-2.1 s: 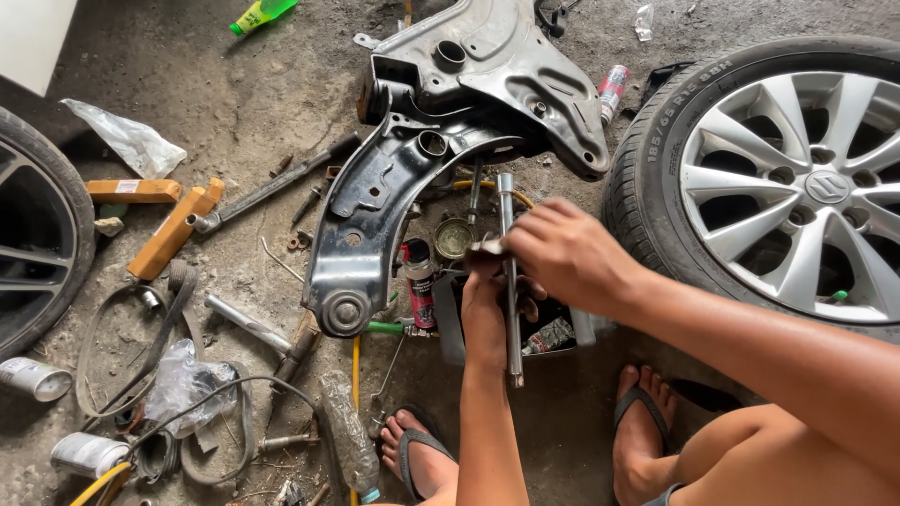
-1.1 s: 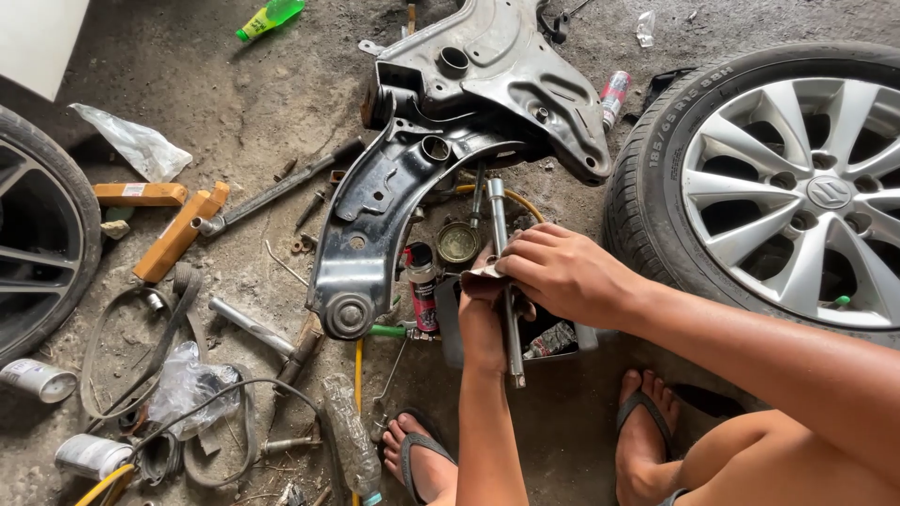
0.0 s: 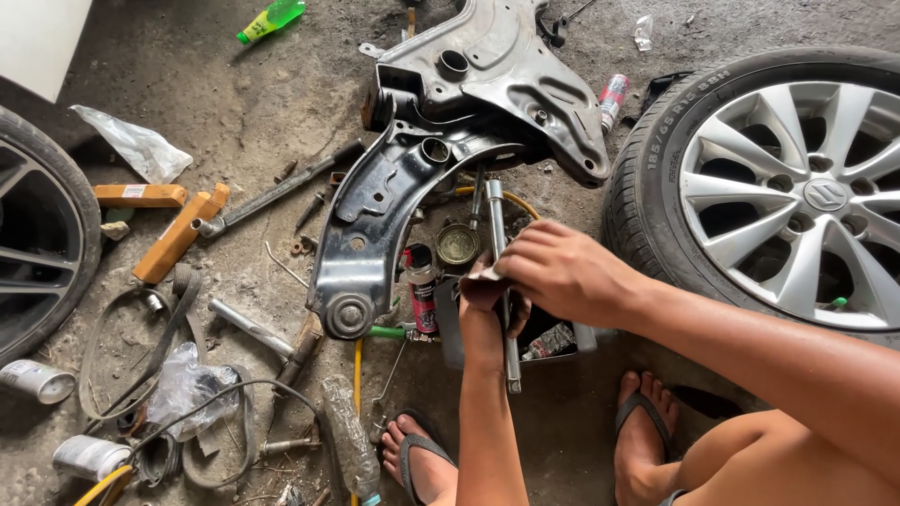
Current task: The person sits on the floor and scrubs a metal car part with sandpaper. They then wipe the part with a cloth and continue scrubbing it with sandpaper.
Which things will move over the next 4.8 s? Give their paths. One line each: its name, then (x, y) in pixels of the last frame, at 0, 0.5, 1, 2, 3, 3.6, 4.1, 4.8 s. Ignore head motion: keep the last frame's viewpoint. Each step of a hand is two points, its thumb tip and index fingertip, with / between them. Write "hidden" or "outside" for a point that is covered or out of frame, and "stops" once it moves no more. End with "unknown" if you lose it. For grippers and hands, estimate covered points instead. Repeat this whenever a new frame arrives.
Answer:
long metal socket extension bar: (503, 287) (506, 288) (507, 283) (495, 284) (501, 285) (544, 294) (637, 298) (807, 357)
maroon sandpaper piece: (485, 287) (487, 262) (498, 251) (478, 285) (483, 300) (533, 288) (611, 282) (868, 330)
left hand: (488, 279)/(496, 256) (497, 271)/(511, 251) (497, 274)/(509, 247) (487, 270)/(492, 240) (477, 273)/(506, 236) (539, 284)/(550, 274) (633, 291)/(647, 285) (805, 342)/(829, 339)
right hand: (504, 285)/(503, 274) (509, 257)/(517, 255) (523, 250)/(528, 246) (495, 280)/(496, 280) (506, 294)/(511, 297) (559, 294)/(559, 282) (634, 294)/(641, 278) (889, 363)/outside

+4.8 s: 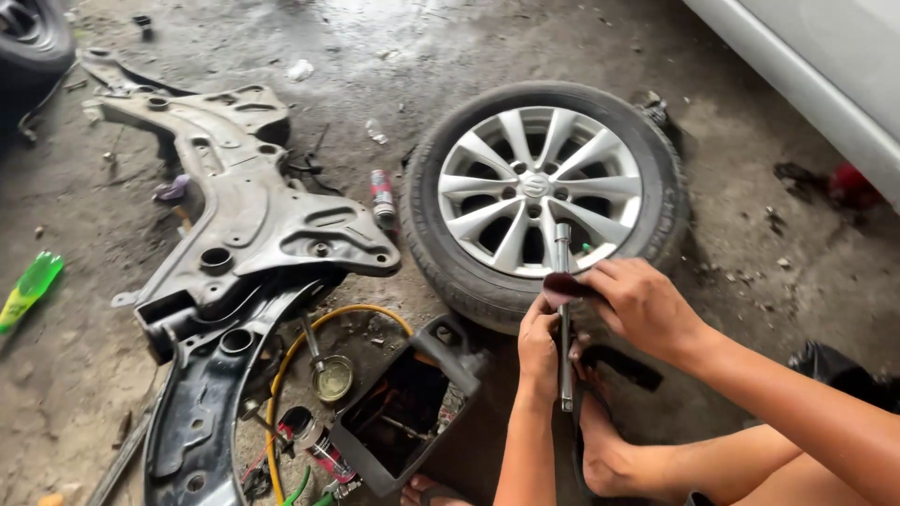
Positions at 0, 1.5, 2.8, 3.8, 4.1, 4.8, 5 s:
long metal socket extension bar: (565, 318) (567, 200) (548, 186) (554, 193) stops
maroon sandpaper piece: (567, 288) (570, 198) (545, 194) (568, 177) (588, 148) (588, 151) (565, 182)
left hand: (557, 309)/(567, 298) (576, 207)/(579, 174) (557, 205)/(551, 165) (556, 196)/(557, 173) (561, 196)/(561, 165) (559, 201)/(558, 169) (552, 213)/(570, 179)
right hand: (589, 300)/(585, 287) (589, 203)/(581, 185) (565, 198)/(557, 179) (575, 185)/(586, 173) (597, 164)/(605, 151) (596, 163)/(605, 154) (576, 191)/(584, 173)

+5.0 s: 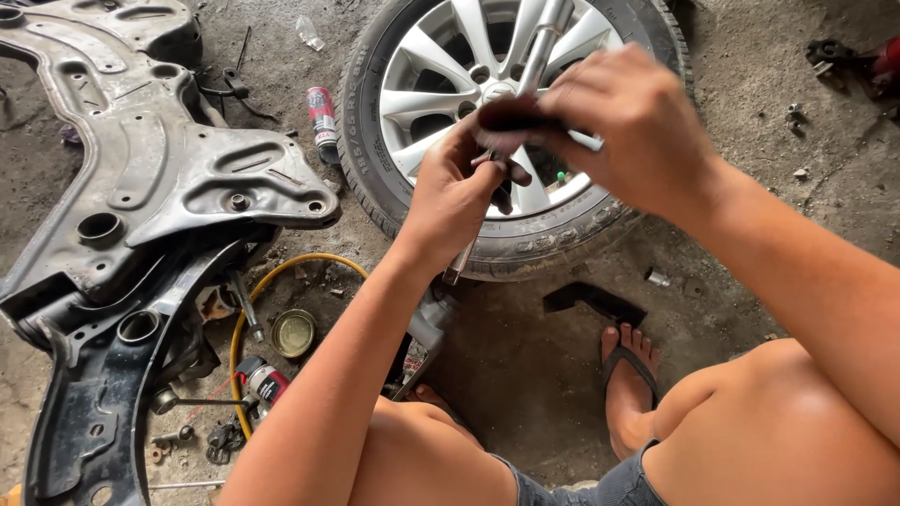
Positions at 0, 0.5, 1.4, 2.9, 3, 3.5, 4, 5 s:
long metal socket extension bar: (505, 143) (503, 137) (498, 124) (503, 135) (502, 135) (490, 161) (436, 272) (346, 373)
maroon sandpaper piece: (515, 122) (548, 69) (528, 84) (577, 32) (545, 69) (520, 104) (419, 227) (357, 352)
left hand: (498, 168)/(523, 114) (502, 149)/(509, 93) (491, 142)/(493, 78) (505, 127)/(524, 102) (513, 128)/(529, 129) (497, 123)/(509, 132) (431, 225)/(452, 238) (320, 348)/(329, 338)
right hand: (532, 133)/(540, 108) (546, 86)/(575, 70) (538, 88)/(557, 70) (575, 38)/(562, 22) (553, 88)/(580, 70) (538, 99)/(549, 86) (448, 213)/(478, 203) (364, 366)/(368, 340)

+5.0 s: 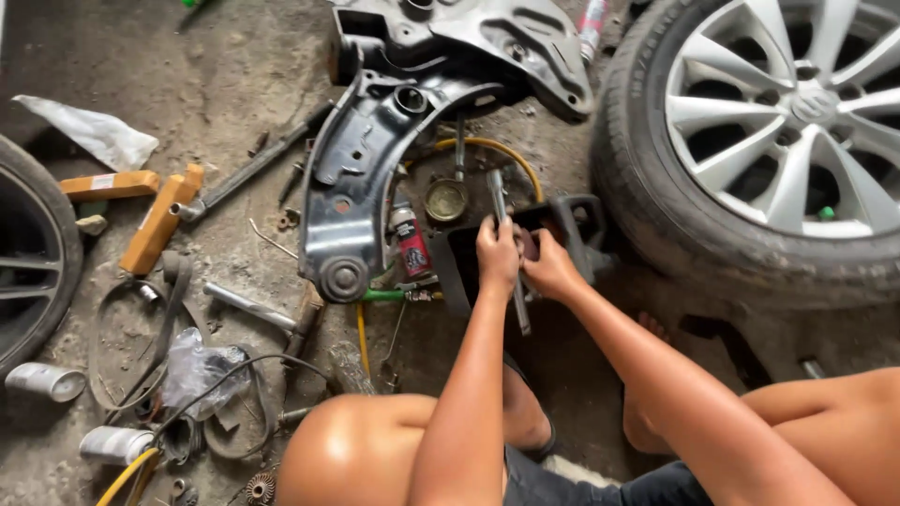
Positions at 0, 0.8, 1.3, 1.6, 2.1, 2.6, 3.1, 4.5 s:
long metal socket extension bar: (509, 253) (497, 262) (457, 129) (451, 176) (461, 153) (465, 132) (465, 201) (439, 191)
maroon sandpaper piece: (526, 243) (507, 263) (495, 277) stops
black cloth: hidden (520, 212) (489, 55) (459, 96) (461, 64) (511, 88) (496, 115) (466, 142)
left hand: (505, 218)/(513, 216) (488, 239)/(493, 226) (459, 97)/(477, 60) (453, 153)/(469, 122) (459, 131)/(482, 125) (460, 98)/(473, 99) (511, 120)/(516, 151) (416, 145)/(447, 139)
right hand: (518, 259)/(528, 242) (508, 224)/(513, 213) (478, 91)/(470, 63) (443, 106)/(426, 88) (487, 51)/(486, 24) (507, 63)/(512, 25) (506, 54)/outside (545, 151)/(541, 145)

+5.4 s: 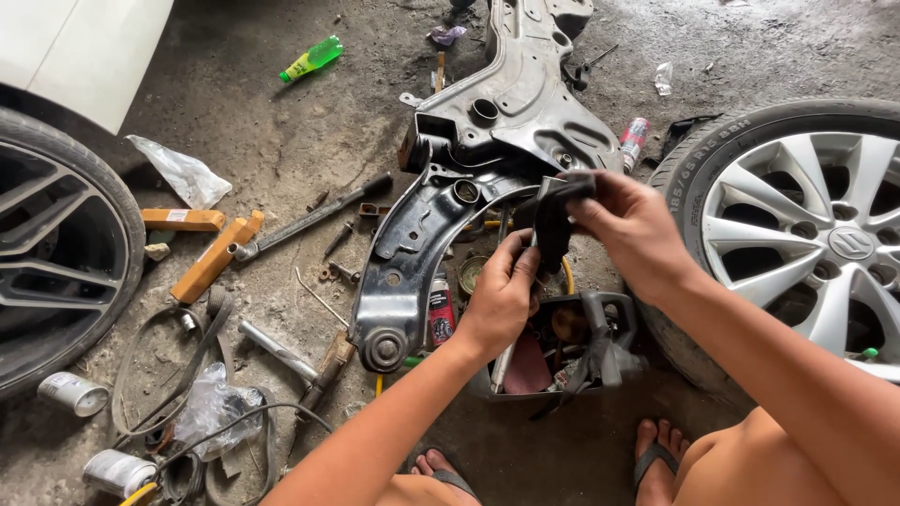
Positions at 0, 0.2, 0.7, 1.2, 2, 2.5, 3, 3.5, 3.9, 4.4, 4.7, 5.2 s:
long metal socket extension bar: (523, 285) (531, 279) (531, 272) (547, 274) (615, 178) (609, 187) (578, 247) (540, 250) (536, 271) (554, 272) (573, 220) (558, 219)
black cloth: (555, 218) (550, 213) (533, 199) (546, 208) (591, 173) (581, 175) (545, 248) (539, 213) (545, 222) (552, 218) (566, 181) (533, 208)
left hand: (528, 249)/(550, 242) (543, 243)/(559, 242) (540, 231)/(552, 244) (567, 235)/(568, 253) (564, 244)/(588, 276) (561, 246)/(580, 280) (573, 248)/(567, 227) (537, 231)/(558, 263) (537, 241)/(555, 283) (553, 237)/(572, 286) (557, 243)/(579, 269) (550, 235)/(560, 271)
right hand: (565, 200)/(559, 181) (568, 212)/(547, 190) (578, 186)/(551, 168) (584, 173)/(563, 181) (645, 123)/(609, 147) (629, 127)/(594, 152) (539, 213)/(544, 227) (555, 207)/(542, 195) (557, 221)/(548, 212) (566, 195)/(551, 204) (593, 163)/(586, 163) (556, 198)/(548, 199)

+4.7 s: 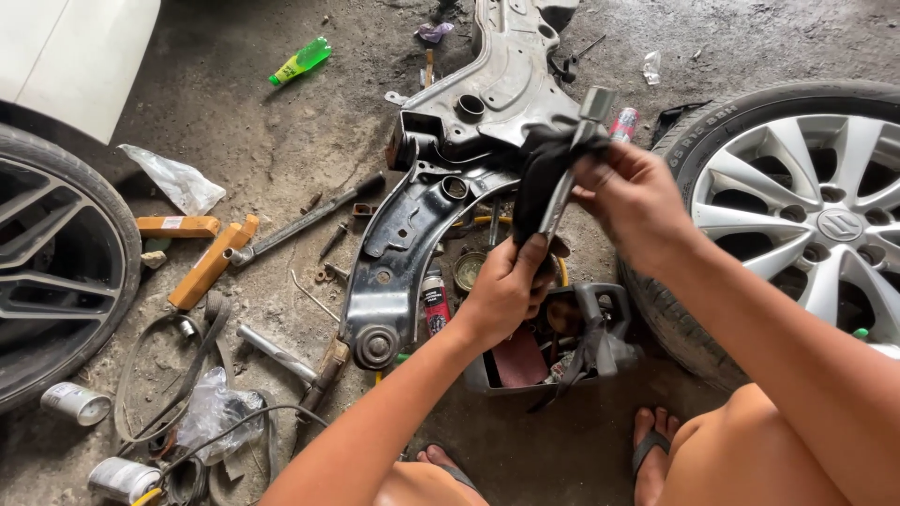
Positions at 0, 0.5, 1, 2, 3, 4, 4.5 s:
long metal socket extension bar: (555, 211) (540, 210) (554, 176) (575, 187) (573, 229) (617, 220) (537, 266)
black cloth: (546, 171) (516, 201) (527, 193) (556, 200) (480, 218) (486, 248) (517, 226)
left hand: (540, 234)/(563, 259) (533, 226)/(544, 262) (538, 232)/(545, 266) (561, 274)/(558, 274) (465, 206)/(476, 202) (472, 222)/(483, 223) (528, 235)/(529, 224)
right hand: (570, 153)/(565, 154) (538, 190)/(530, 191) (553, 165)/(539, 187) (572, 154)/(559, 164) (546, 230)/(551, 247) (554, 230)/(543, 216) (516, 255)/(516, 258)

